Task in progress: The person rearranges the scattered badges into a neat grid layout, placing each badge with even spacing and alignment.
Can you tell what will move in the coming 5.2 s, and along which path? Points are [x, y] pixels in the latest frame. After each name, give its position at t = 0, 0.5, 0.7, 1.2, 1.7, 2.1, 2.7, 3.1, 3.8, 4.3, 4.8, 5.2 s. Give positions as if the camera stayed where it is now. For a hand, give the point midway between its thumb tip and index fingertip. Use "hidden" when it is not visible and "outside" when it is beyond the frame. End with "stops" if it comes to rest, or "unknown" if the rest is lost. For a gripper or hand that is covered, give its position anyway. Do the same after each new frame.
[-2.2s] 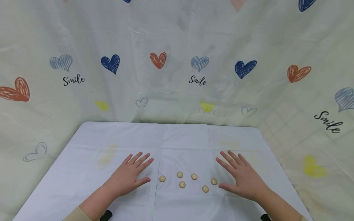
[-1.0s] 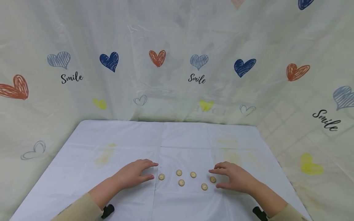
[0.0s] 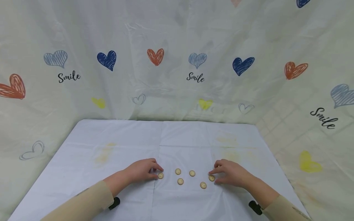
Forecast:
round gold badge: [212, 178] [212, 178] [212, 178] [212, 179] [210, 174] [201, 167] [181, 154] [172, 150] [169, 150] stops
right hand: [218, 180] [216, 181] [217, 181] [217, 182] [215, 176] [206, 169] [186, 156] [177, 152] [175, 152] [187, 160] [206, 170] [207, 176]

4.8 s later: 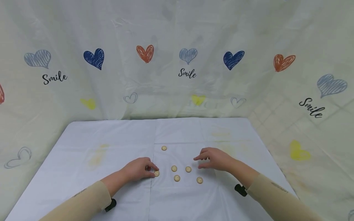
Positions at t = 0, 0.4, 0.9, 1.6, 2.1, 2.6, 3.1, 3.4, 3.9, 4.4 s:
round gold badge: [200, 180] [200, 180] [199, 180] [199, 178] [195, 162] [185, 150] [181, 147] stops
right hand: [201, 165] [202, 172] [204, 182] [204, 180] [199, 164] [190, 152] [186, 148] [186, 148] [192, 153] [199, 164]

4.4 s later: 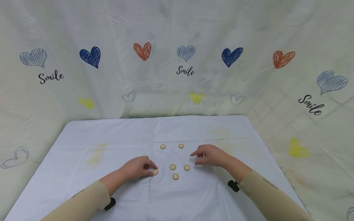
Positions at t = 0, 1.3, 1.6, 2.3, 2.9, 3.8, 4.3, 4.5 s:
round gold badge: [187, 168] [187, 167] [187, 167] [188, 160] [198, 146] stops
right hand: [198, 162] [192, 170] [191, 169] [193, 162] [202, 148] [202, 147] [201, 147] [200, 149]

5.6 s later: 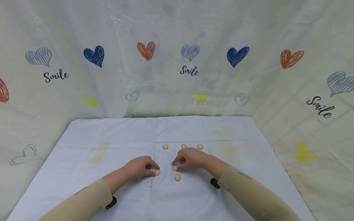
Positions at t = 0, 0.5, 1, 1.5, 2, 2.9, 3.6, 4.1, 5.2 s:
round gold badge: [175, 168] [174, 167] [175, 165] [189, 159] [202, 157] [202, 155] hidden hidden [202, 155]
right hand: [180, 169] [179, 170] [180, 167] [194, 162] [207, 159] [207, 157] [197, 164] [185, 176] [181, 177]

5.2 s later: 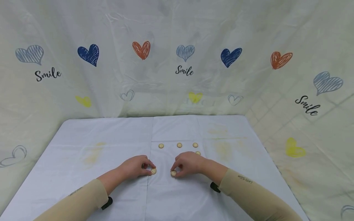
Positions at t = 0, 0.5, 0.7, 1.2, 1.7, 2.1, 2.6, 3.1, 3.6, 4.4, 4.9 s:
round gold badge: [174, 173] [177, 164] [180, 158] [180, 153] stops
round gold badge: [153, 171] [153, 171] [153, 171] [153, 171] [153, 171] [153, 171] [153, 171] [153, 171] [154, 171] [153, 172] [154, 162]
left hand: [158, 173] [158, 173] [158, 173] [158, 173] [158, 173] [158, 173] [158, 173] [159, 173] [159, 173] [158, 173] [158, 164]
right hand: [178, 175] [182, 165] [185, 159] [186, 154] [185, 155] [187, 153] [194, 152] [204, 153] [203, 155] stops

